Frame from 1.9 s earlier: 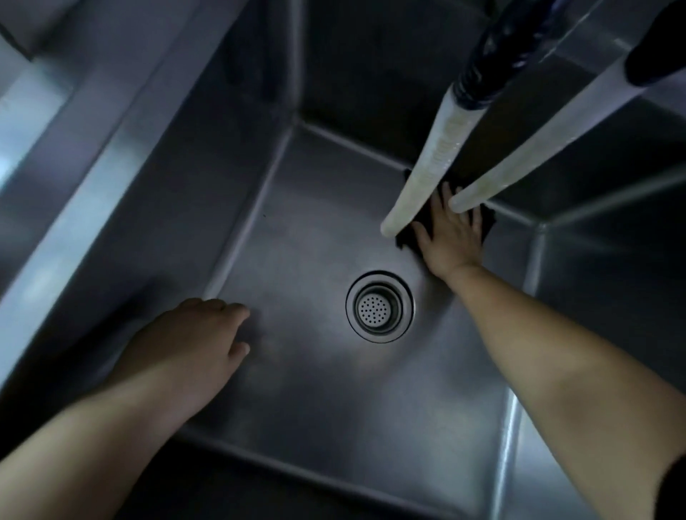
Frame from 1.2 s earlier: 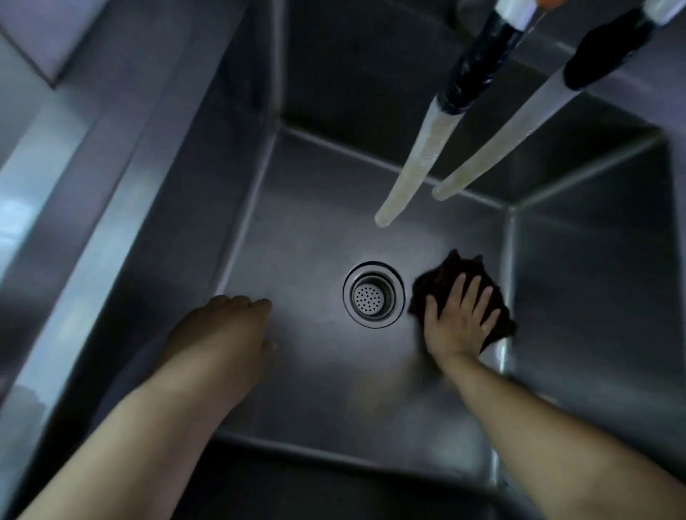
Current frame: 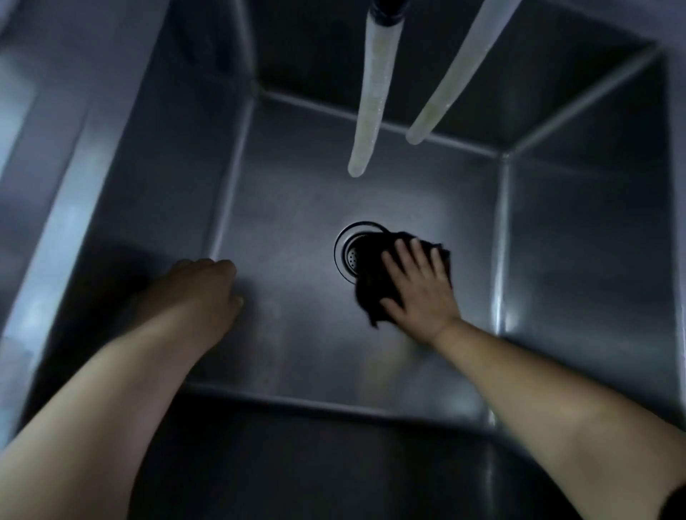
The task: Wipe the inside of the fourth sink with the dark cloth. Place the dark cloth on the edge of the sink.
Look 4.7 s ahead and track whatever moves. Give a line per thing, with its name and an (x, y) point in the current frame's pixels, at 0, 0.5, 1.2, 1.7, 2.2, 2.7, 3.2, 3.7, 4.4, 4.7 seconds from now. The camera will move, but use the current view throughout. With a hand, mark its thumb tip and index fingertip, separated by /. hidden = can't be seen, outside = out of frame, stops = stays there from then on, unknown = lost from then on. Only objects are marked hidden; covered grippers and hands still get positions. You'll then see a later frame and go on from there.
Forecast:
dark brown cloth: (397, 274) (418, 344) (252, 342) (449, 347) (444, 414) (367, 457) outside hidden hidden hidden
left hand: (237, 293)/(227, 276) (160, 326)/(180, 299) (146, 348)/(138, 370) (231, 376)/(212, 376) (265, 427)/(268, 418) (249, 430)/(244, 453) (323, 461)/(312, 450) unknown
right hand: (385, 300)/(388, 253) (395, 387)/(403, 340) (249, 393)/(217, 368) (428, 386)/(426, 335) (467, 432)/(437, 399) (402, 456)/(351, 438) outside/(464, 461) unknown

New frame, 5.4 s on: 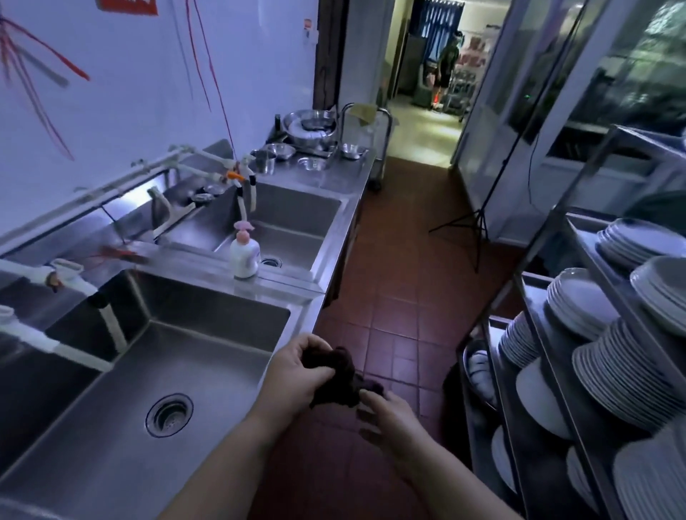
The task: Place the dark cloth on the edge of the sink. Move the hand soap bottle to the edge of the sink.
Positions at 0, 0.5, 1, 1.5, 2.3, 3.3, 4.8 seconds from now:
dark brown cloth: (339, 378) (386, 281) (397, 225) (364, 177) (319, 174) (298, 183) (293, 182)
white soap bottle with pink pump: (244, 254) (244, 254) (244, 254) hidden hidden hidden (250, 240)
left hand: (329, 374)/(330, 361) (388, 270)/(395, 255) (389, 213)/(393, 199) (356, 185)/(351, 183) (305, 172)/(302, 169) (297, 187)/(291, 189) (284, 241)/(282, 232)
right hand: (358, 395)/(353, 393) (392, 269)/(386, 256) (407, 236)/(409, 229) (375, 173)/(374, 170) (323, 170)/(325, 168) (294, 173)/(288, 170) (248, 213)/(239, 214)

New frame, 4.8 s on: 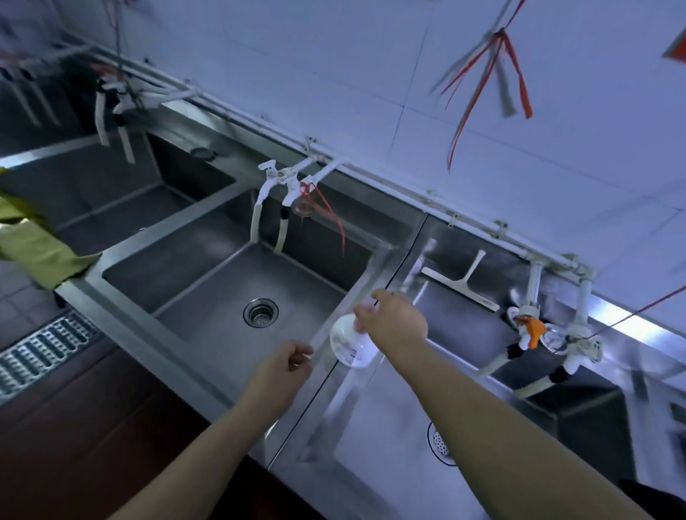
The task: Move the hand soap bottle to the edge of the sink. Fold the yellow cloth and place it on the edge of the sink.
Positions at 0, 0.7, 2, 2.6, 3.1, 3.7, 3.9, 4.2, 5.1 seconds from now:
white soap bottle with pink pump: (354, 339) (464, 415) (627, 347) (625, 348) (625, 348) hidden hidden hidden hidden
left hand: (307, 368)/(313, 357) (400, 363)/(409, 359) (586, 391)/(606, 387) (565, 398)/(567, 388) (329, 398)/(334, 378) outside outside outside outside/(11, 216)
right hand: (362, 311)/(370, 305) (476, 401)/(491, 405) (635, 326)/(641, 331) (681, 343)/(671, 345) (415, 357)/(423, 370) (47, 352)/(73, 362) (35, 317)/(43, 325) (43, 267)/(51, 273) (23, 267)/(23, 253)

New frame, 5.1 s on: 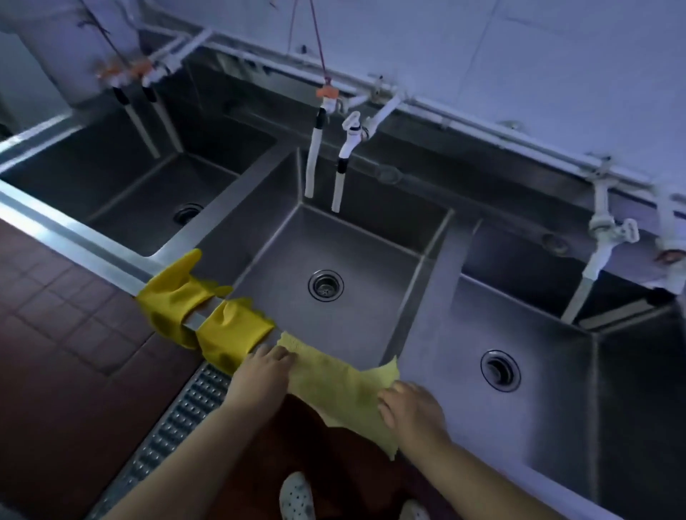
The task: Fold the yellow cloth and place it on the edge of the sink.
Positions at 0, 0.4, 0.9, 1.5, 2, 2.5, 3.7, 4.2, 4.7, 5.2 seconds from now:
yellow cloth: (340, 391) (337, 383) (370, 380) (427, 342) (431, 350) (414, 405) (395, 405) (387, 405) (381, 407) (408, 409)
left hand: (285, 368)/(299, 348) (277, 400)/(287, 382) (326, 336)/(327, 339) (386, 298)/(399, 293) (388, 315)/(406, 310) (368, 363)/(378, 363) (353, 416)/(351, 423) (384, 465)/(373, 456) (394, 433)/(394, 461) (388, 403)/(386, 406)
right hand: (379, 438)/(381, 424) (378, 425)/(378, 423) (429, 387)/(427, 380) (498, 363)/(504, 366) (511, 373)/(506, 360) (489, 418)/(491, 409) (455, 438)/(453, 438) (414, 366)/(408, 361) (412, 384)/(415, 384) (441, 385)/(433, 371)

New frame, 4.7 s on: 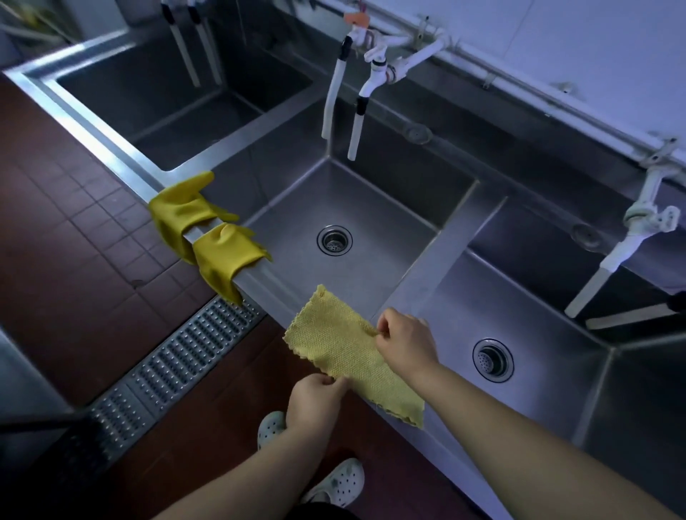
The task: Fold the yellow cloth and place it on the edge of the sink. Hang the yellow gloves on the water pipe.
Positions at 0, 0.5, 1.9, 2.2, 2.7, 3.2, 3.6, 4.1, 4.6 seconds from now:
yellow cloth: (348, 352) (371, 356) outside outside outside outside outside outside outside
left hand: (349, 372)/(342, 396) (343, 335)/(339, 337) outside outside outside outside outside outside outside
right hand: (380, 333)/(381, 332) (405, 335)/(397, 317) outside outside outside outside outside outside outside

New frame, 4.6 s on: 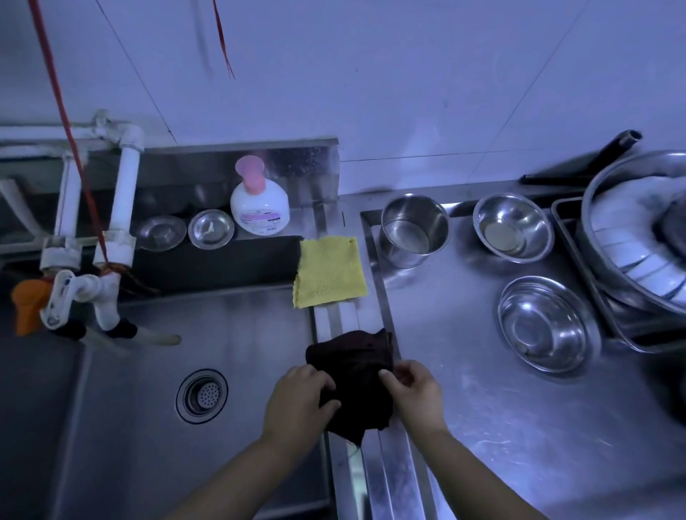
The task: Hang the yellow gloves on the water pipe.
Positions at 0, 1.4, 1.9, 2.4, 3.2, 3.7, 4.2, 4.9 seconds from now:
left hand: (343, 398)/(337, 388) (277, 455)/(284, 444) outside unknown
right hand: (381, 372)/(389, 378) (402, 380)/(409, 385) (111, 494)/(121, 492) outside unknown

